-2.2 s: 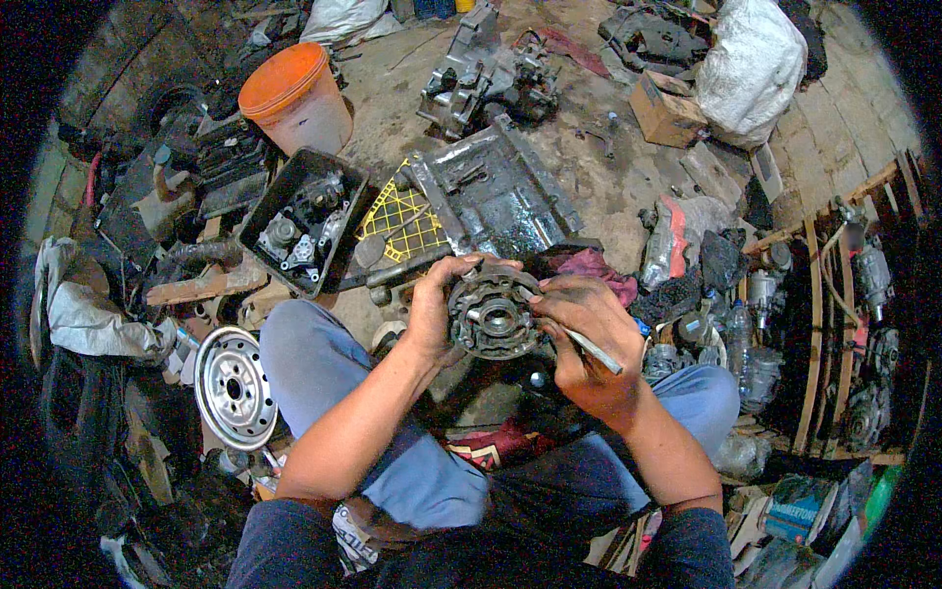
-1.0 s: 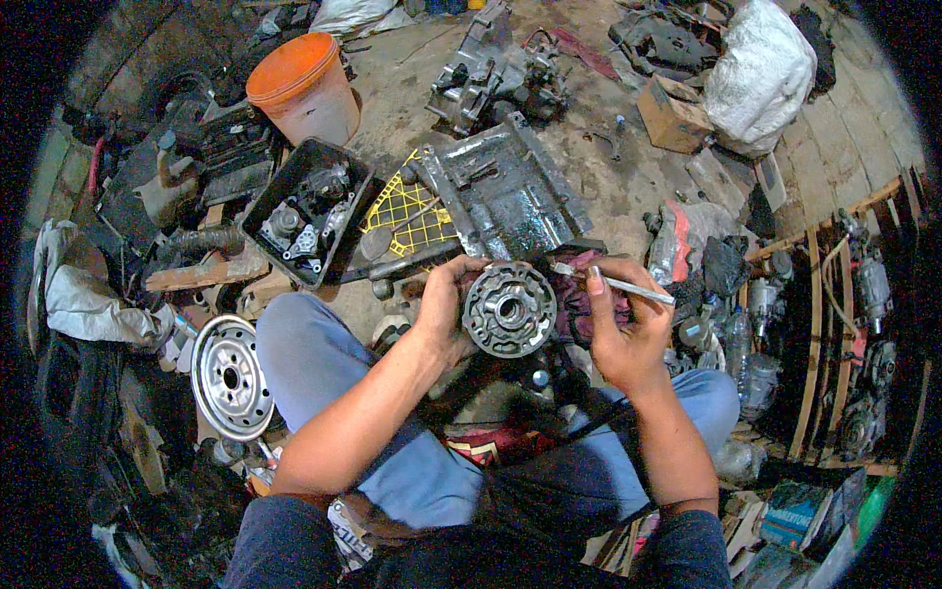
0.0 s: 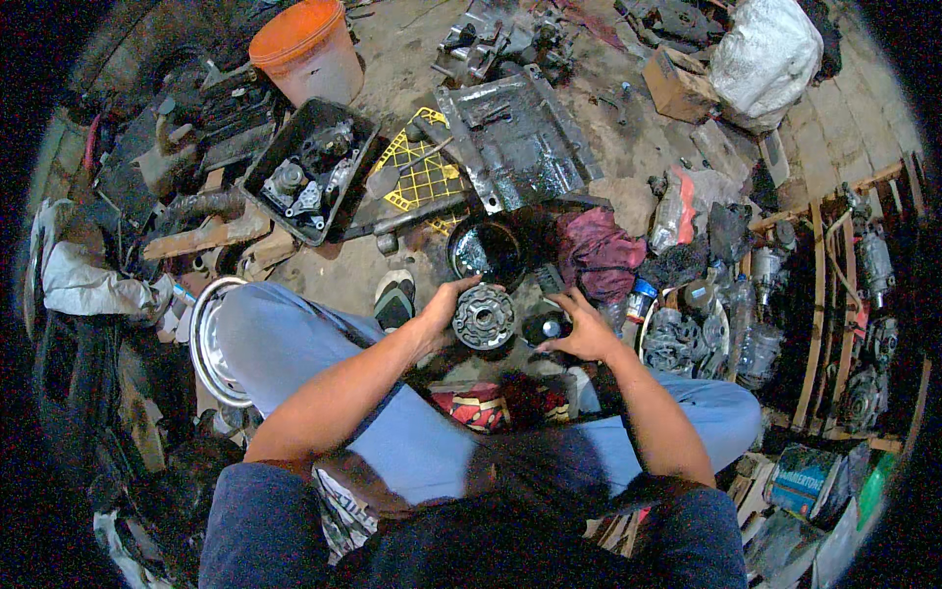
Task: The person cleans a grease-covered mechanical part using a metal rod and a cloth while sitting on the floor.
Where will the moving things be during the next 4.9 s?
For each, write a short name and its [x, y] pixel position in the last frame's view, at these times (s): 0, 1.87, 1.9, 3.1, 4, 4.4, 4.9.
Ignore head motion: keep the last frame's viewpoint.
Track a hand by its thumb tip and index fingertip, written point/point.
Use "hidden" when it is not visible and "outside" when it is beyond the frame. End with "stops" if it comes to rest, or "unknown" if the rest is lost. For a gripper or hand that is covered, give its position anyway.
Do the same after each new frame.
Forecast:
round metal compressor part: [483, 317] [534, 273] [533, 273] [514, 262] [517, 262] [515, 266] [508, 272]
dark plastic bottle: [546, 330] [546, 377] [546, 377] [550, 364] [541, 370] [580, 299] [575, 283]
left hand: [481, 276]/[504, 288] [521, 233]/[550, 242] [521, 234]/[550, 241] [491, 232]/[519, 229] [492, 231]/[519, 228] [493, 234]/[522, 229] [485, 239]/[516, 238]
right hand: [545, 348]/[554, 296] [550, 309]/[528, 321] [550, 308]/[527, 321] [551, 306]/[525, 325] [537, 327]/[517, 338] [574, 293]/[592, 277] [563, 281]/[586, 264]

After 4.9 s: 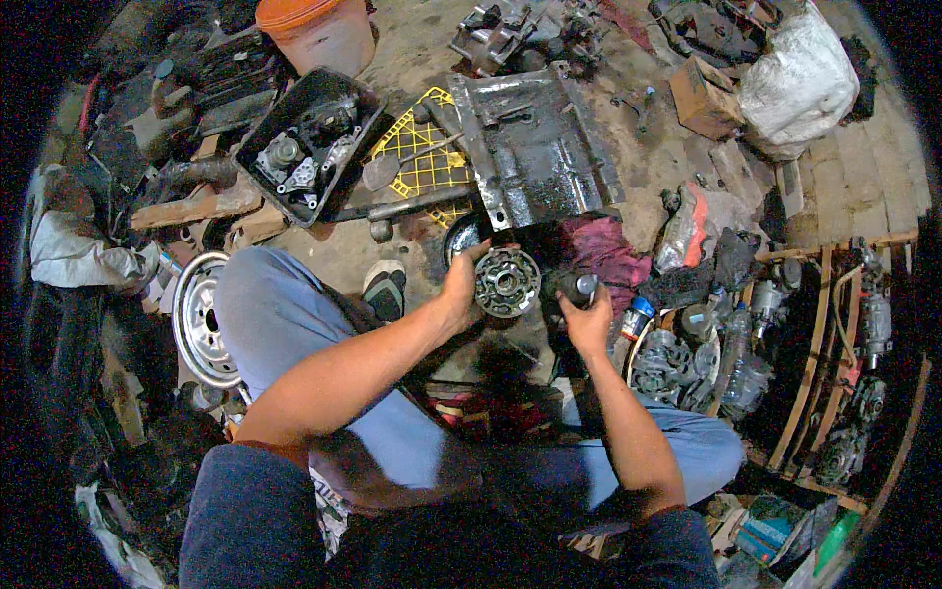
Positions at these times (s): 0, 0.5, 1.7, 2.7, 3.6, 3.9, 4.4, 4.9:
round metal compressor part: [506, 281] [504, 292] [515, 273] [536, 261] [525, 252] [516, 252] [516, 253] [515, 243]
thin metal rod: hidden hidden [661, 269] [648, 229] [617, 264] [590, 288] [596, 261] [609, 272]
dark plastic bottle: [574, 297] [553, 301] [534, 331] stops
left hand: [486, 243]/[519, 246] [488, 248]/[521, 254] [490, 213]/[542, 219] [505, 211]/[555, 205] [494, 194]/[548, 195] [485, 199]/[534, 195] [488, 204]/[536, 199] [486, 194]/[536, 187]
right hand: [562, 294]/[587, 279] [535, 313]/[563, 286] [657, 246]/[643, 236] [641, 237]/[641, 226] [608, 266]/[604, 251] [581, 290]/[574, 265] [587, 260]/[585, 251] [589, 274]/[583, 264]

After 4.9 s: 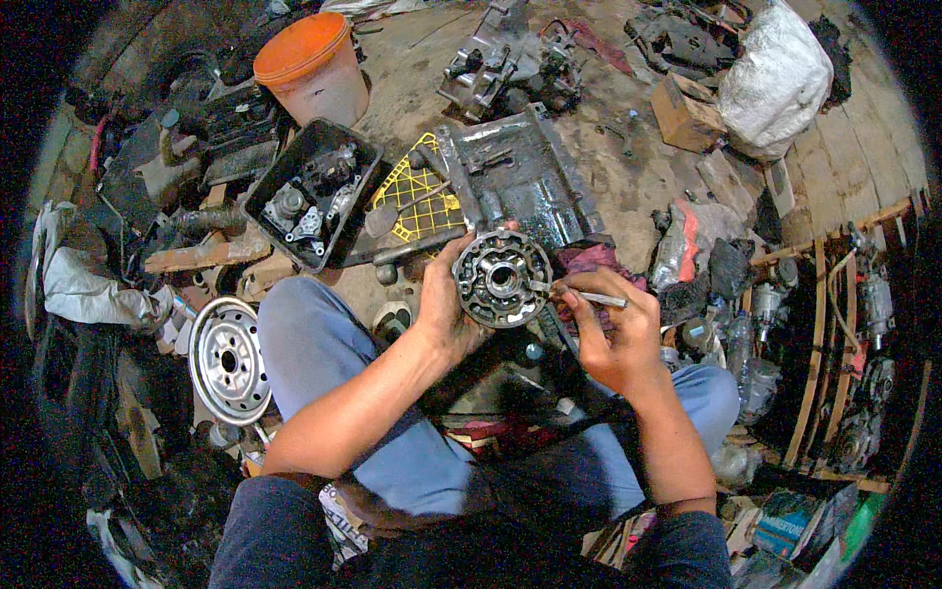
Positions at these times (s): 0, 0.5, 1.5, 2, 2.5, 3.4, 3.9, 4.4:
round metal compressor part: [503, 278] [500, 290] [508, 296] [506, 291] [503, 289] [502, 291] [511, 299] [506, 292]
thin metal rod: [586, 296] [552, 318] [556, 305] [574, 300] [560, 309] [569, 307] [573, 307] [578, 311]
left hand: [474, 236]/[518, 226] [478, 245]/[520, 246] [484, 248]/[525, 251] [480, 244]/[520, 247] [477, 244]/[517, 246] [480, 246]/[520, 245] [493, 252]/[535, 253] [486, 247]/[526, 245]
right hand: [568, 300]/[562, 291] [556, 327]/[540, 313] [549, 311]/[546, 303] [556, 305]/[557, 299] [546, 315]/[545, 300] [555, 310]/[549, 301] [558, 309]/[554, 293] [560, 309]/[550, 289]

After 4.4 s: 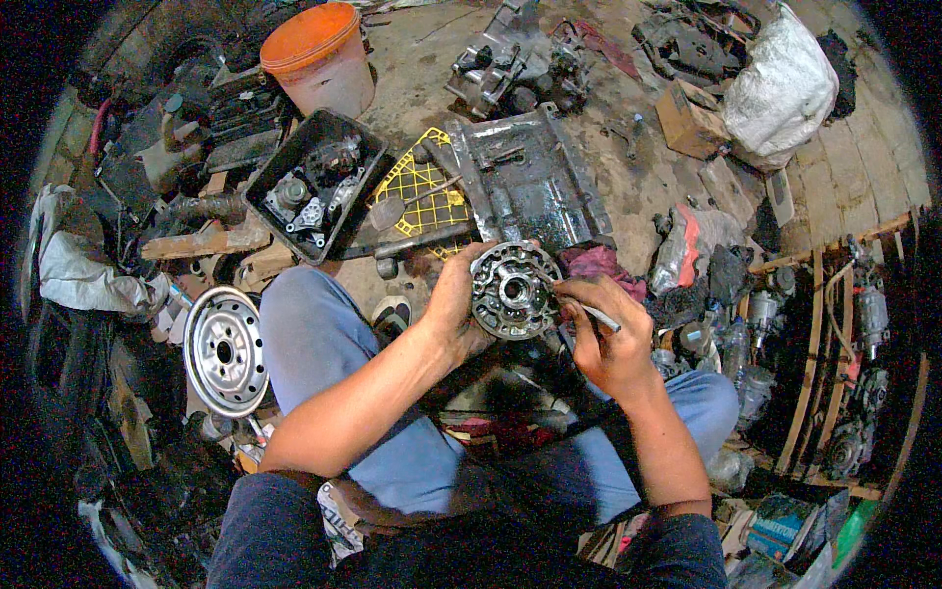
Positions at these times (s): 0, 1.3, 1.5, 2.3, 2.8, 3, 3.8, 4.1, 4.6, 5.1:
round metal compressor part: [515, 290] [512, 291] [517, 290] [518, 294] [531, 304] [536, 313] [534, 300] [534, 301] [531, 298] [535, 285]
thin metal rod: [589, 311] [580, 319] [569, 327] [579, 306] [593, 302] [594, 301] [604, 300] [601, 304] [605, 304] [627, 294]
left hand: [497, 244]/[537, 244] [494, 247]/[536, 248] [498, 244]/[539, 244] [496, 250]/[537, 258] [512, 259]/[555, 272] [524, 261]/[562, 281] [528, 245]/[561, 275] [531, 248]/[565, 281] [529, 243]/[561, 282] [518, 233]/[561, 267]
right hand: [570, 308]/[562, 288] [563, 314]/[552, 290] [557, 315]/[549, 290] [565, 314]/[568, 302] [581, 306]/[579, 294] [586, 306]/[584, 295] [585, 305]/[579, 293] [582, 308]/[578, 297] [588, 306]/[583, 299] [606, 291]/[600, 284]

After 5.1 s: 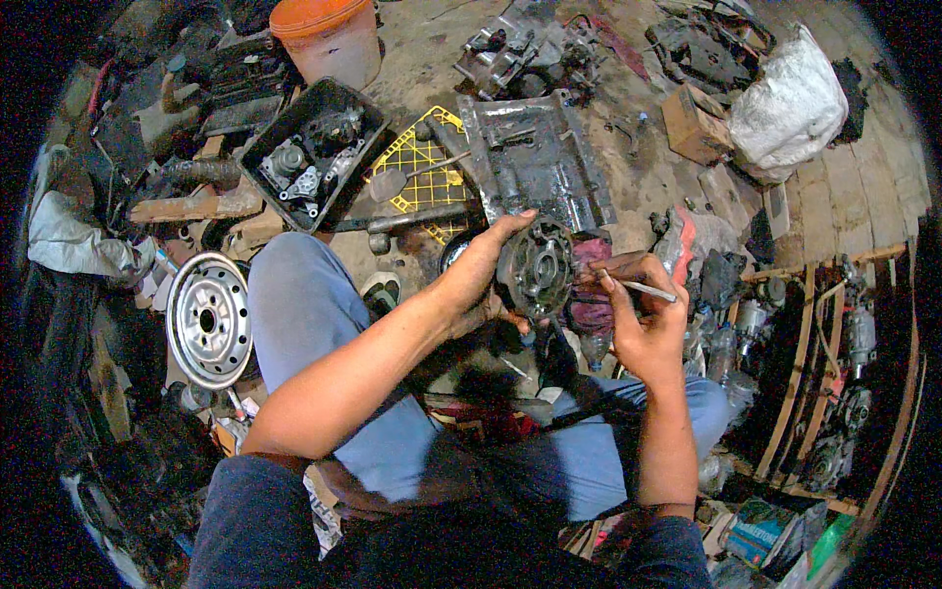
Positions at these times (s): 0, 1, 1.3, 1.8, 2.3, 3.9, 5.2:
round metal compressor part: [537, 268] [529, 256] [530, 244] [530, 245] [529, 244] [529, 253] [537, 269]
thin metal rod: [630, 284] [602, 300] [592, 305] [590, 299] [612, 285] [601, 294] [619, 296]
left hand: [525, 213]/[564, 252] [519, 195]/[554, 238] [519, 186]/[549, 225] [516, 187]/[543, 211] [516, 185]/[533, 198] [509, 199]/[558, 240] [518, 211]/[576, 256]
right hand: [609, 280]/[604, 272] [577, 290]/[573, 278] [572, 288]/[567, 275] [578, 283]/[576, 271] [590, 276]/[589, 270] [580, 282]/[581, 280] [594, 288]/[600, 285]

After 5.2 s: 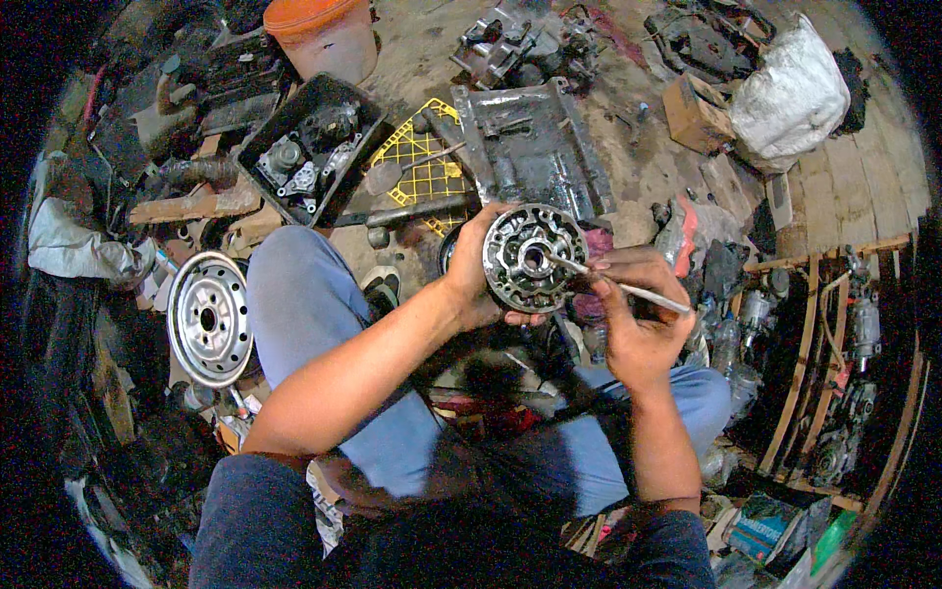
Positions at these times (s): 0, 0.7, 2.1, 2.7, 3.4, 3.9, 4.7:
round metal compressor part: [534, 259] [544, 282] [536, 273] [540, 270] [539, 273] stops
thin metal rod: [618, 286] [596, 285] [588, 285] [599, 279] [601, 276] [607, 279] [596, 289]
left hand: [514, 200]/[575, 245] [535, 228]/[579, 264] [523, 223]/[561, 255] [524, 217]/[566, 257] [521, 217]/[565, 249] [525, 220]/[568, 258] [525, 221]/[559, 262]
right hand: [593, 278]/[598, 274] [576, 282]/[575, 273] [563, 277]/[561, 267] [572, 274]/[567, 261] [579, 263]/[574, 252] [578, 262]/[578, 255] [574, 270]/[571, 267]

